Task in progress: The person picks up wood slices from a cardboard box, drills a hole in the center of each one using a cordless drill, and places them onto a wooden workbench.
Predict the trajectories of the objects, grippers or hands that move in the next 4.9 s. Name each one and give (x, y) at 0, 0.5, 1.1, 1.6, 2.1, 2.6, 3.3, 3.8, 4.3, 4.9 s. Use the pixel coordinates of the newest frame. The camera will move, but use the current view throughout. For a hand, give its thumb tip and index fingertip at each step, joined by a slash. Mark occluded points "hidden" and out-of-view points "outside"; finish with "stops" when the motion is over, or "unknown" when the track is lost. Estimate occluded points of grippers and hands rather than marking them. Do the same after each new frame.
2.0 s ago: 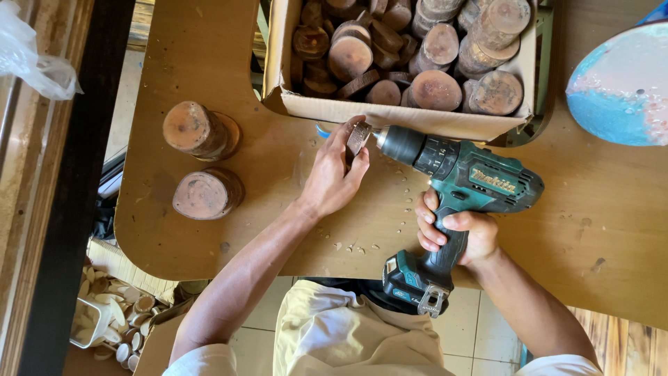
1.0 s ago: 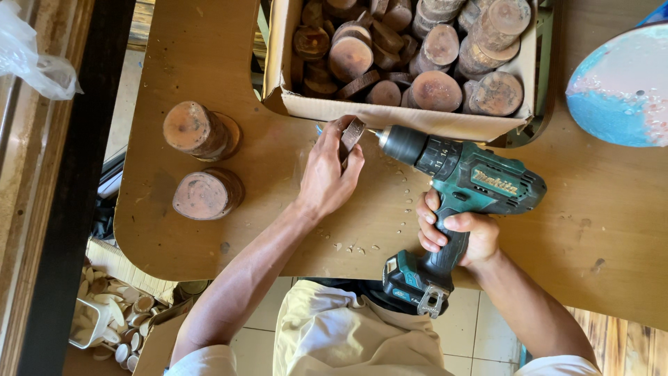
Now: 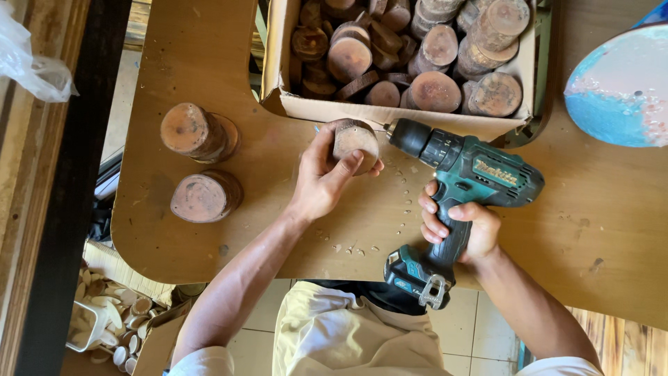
teal Makita cordless drill: (467, 178) (458, 171) (455, 174) (451, 170) (447, 164) (444, 166) stops
round wood slice: (355, 147) (357, 145) (337, 196) (175, 191) (186, 186) stops
round wood slice: hidden hidden outside outside outside outside outside outside outside (391, 19)
left hand: (359, 156)/(363, 132) (362, 155)/(355, 113) (355, 223)/(337, 163) (212, 192)/(144, 167) (223, 190)/(156, 169) (208, 212)/(127, 187) (379, 33)/(365, 11) outside outside outside
right hand: (454, 220)/(430, 191) (451, 211)/(424, 187) (451, 207)/(424, 185) (447, 202)/(424, 190) (444, 200)/(423, 188) (441, 207)/(415, 187) (439, 207)/(405, 184) (439, 202)/(409, 187) (436, 202)/(405, 187) (441, 209)/(408, 190)

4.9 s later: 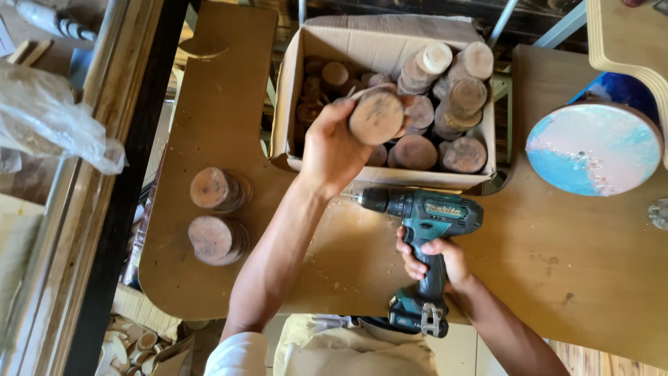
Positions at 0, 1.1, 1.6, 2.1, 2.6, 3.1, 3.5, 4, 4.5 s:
teal Makita cordless drill: (426, 215) (448, 235) (444, 236) (439, 237) (442, 239) stops
round wood slice: (376, 117) (337, 191) (341, 196) (337, 196) (343, 198) stops
left hand: (355, 97)/(383, 84) (319, 189)/(344, 168) (326, 192)/(352, 172) (323, 192)/(354, 169) (330, 193)/(356, 175) (328, 186)/(358, 171) (333, 192)/(360, 177) stops
right hand: (426, 253)/(399, 235) (440, 277)/(412, 247) (439, 273)/(406, 241) (426, 276)/(401, 248) (428, 280)/(405, 251) stops

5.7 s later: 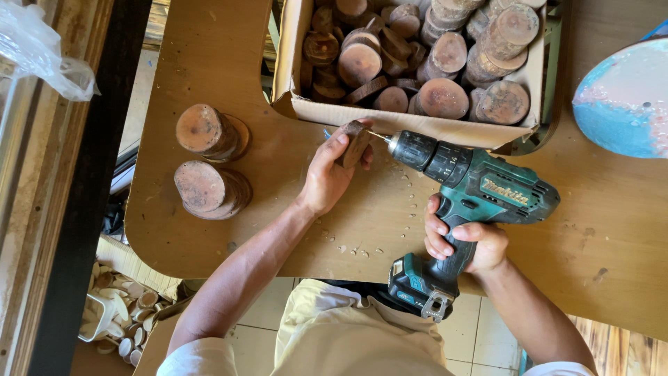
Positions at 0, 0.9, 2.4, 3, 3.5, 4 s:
left hand: (344, 140)/(369, 123) (342, 133)/(373, 126) (334, 130)/(360, 129) (333, 134)/(357, 126) (335, 135)/(359, 121) (338, 136)/(364, 122)
right hand: (459, 240)/(429, 207) (455, 238)/(424, 205) (454, 226)/(430, 207) (456, 223)/(432, 206) stops

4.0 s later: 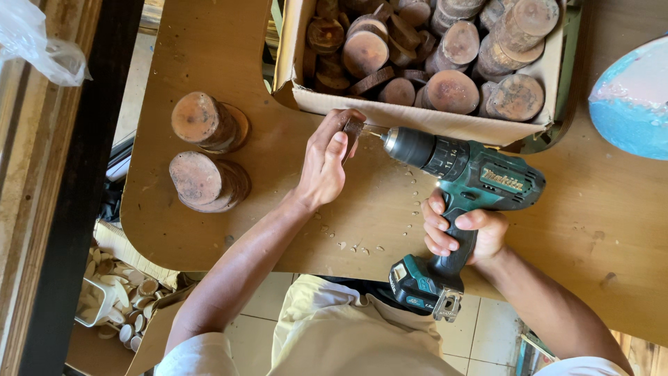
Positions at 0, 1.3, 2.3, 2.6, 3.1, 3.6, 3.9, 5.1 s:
round wood slice: (352, 135) (358, 135) (362, 135) (363, 136) (363, 137) (364, 137) (364, 138) (369, 143)
left hand: (340, 131)/(367, 117) (348, 136)/(373, 114) (358, 139)/(378, 118) (361, 139)/(378, 117) (362, 141)/(378, 118) (364, 141)/(379, 119) (364, 141)/(379, 119) (371, 144)/(384, 123)

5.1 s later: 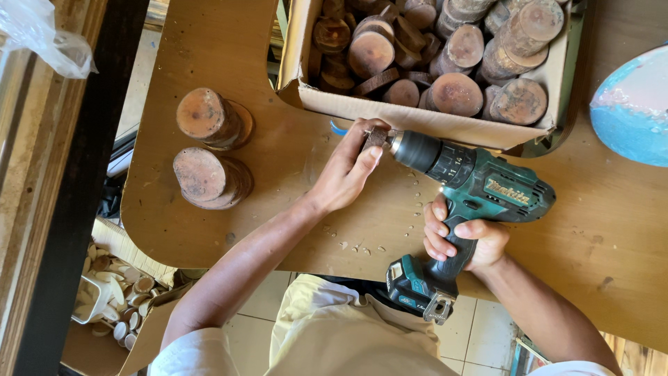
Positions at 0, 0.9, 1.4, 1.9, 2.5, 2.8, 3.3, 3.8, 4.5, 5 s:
teal Makita cordless drill: (479, 191) (484, 188) (490, 190) (488, 172) (484, 170) (481, 171) (482, 173) (480, 174) (483, 174) (486, 179)
left hand: (378, 144)/(390, 123) (372, 140)/(392, 128) (373, 142)/(388, 104) (376, 161)/(385, 119) (379, 160)/(387, 114) (378, 160)/(387, 118) (376, 160)/(387, 119) (375, 158)/(385, 118) (373, 159)/(381, 115) (377, 164)/(384, 118)
right hand: (463, 235)/(442, 217) (465, 234)/(443, 213) (469, 233)/(447, 212) (490, 217)/(459, 205) (487, 213)/(456, 201) (484, 216)/(453, 205) (484, 218)/(453, 205) (484, 217)/(453, 206) (484, 219)/(454, 206) (479, 224)/(451, 207)

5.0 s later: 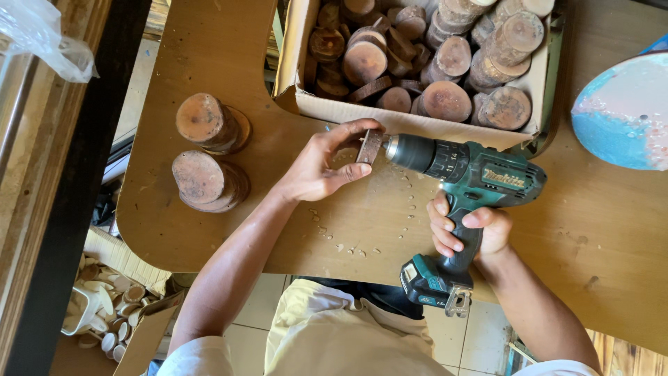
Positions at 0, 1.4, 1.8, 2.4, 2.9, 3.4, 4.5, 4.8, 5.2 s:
teal Makita cordless drill: (476, 182) (476, 178) (477, 179) (473, 184) (473, 184) (466, 172) (457, 169) stops
round wood slice: (369, 149) (371, 148) (363, 144) (352, 145) (320, 139) (314, 149) (261, 137) (258, 134) (257, 129)
left hand: (371, 167)/(378, 123) (373, 160)/(378, 124) (366, 148)/(370, 125) (358, 141)/(367, 134) (315, 120)/(333, 134) (331, 155)/(320, 129) (297, 175)/(287, 146) (296, 168)/(290, 141) (345, 81)/(340, 51)
right hand: (470, 225)/(443, 209) (472, 220)/(445, 202) (472, 223)/(441, 201) (466, 227)/(438, 206) (466, 226)/(436, 203) (465, 211)/(436, 190) (460, 206)/(427, 189) (457, 203)/(426, 193) (457, 206)/(420, 193)

